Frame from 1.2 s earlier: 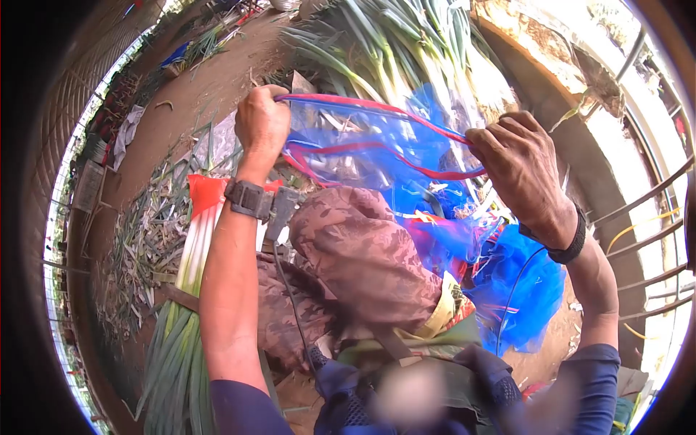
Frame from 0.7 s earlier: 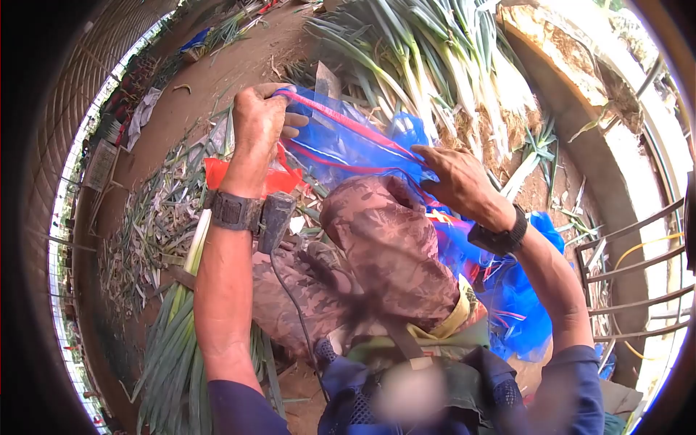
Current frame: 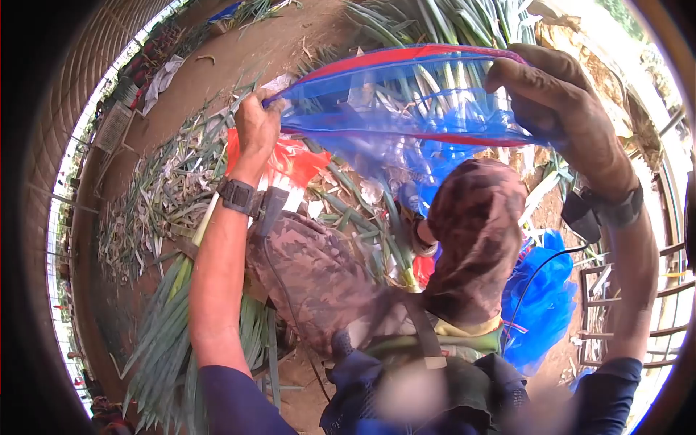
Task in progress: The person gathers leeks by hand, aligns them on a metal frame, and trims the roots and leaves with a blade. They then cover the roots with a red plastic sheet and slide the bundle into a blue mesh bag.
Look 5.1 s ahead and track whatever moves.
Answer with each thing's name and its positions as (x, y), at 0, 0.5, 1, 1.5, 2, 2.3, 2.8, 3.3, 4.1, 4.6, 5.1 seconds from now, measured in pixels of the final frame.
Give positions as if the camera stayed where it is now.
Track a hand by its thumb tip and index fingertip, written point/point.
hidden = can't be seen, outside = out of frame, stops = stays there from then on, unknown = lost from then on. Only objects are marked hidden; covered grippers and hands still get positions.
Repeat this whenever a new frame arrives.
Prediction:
blue mesh bag with red trim: (391, 109) (347, 167) (308, 76) (281, 133) (286, 141) (282, 145) (273, 180) (263, 199) (260, 194) (261, 200) (254, 218)
left hand: (279, 101)/(272, 96) (225, 125)/(226, 123) (228, 28)/(222, 24) (225, 156)/(228, 161) (221, 169)/(214, 180) (223, 150)/(220, 165) (196, 212)/(194, 216) (162, 211)/(162, 213) (197, 205)/(193, 206) (200, 198)/(197, 198) (192, 214)/(190, 216)
right hand: (501, 59)/(493, 90) (449, 156)/(462, 191) (356, 8)/outside (306, 163)/(311, 172) (278, 192)/(290, 194) (273, 171)/(279, 170) (298, 256)/(297, 255) (308, 205)/(306, 211) (304, 189)/(299, 195) (302, 214)/(303, 222) (311, 257)/(305, 260)

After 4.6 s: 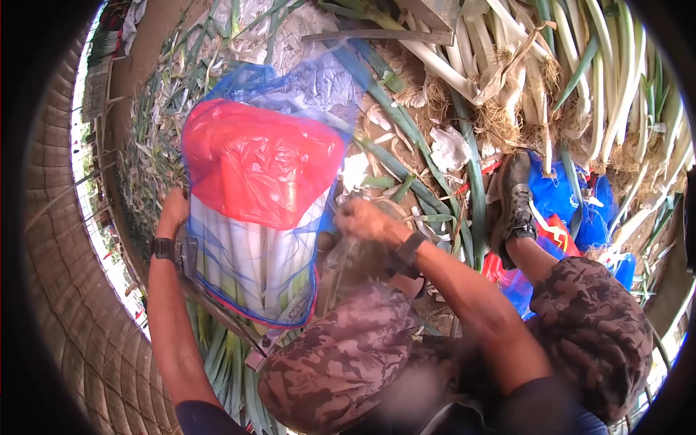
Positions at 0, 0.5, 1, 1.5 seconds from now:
blue mesh bag with red trim: (266, 179) (264, 202) stops
left hand: (184, 193)/(181, 190) (184, 218)/(183, 215) (189, 188)/(193, 188) (186, 208)/(183, 212)
right hand: (335, 213)/(336, 219) (352, 265)/(345, 258) (330, 218)/(330, 221) (330, 195)/(332, 191)

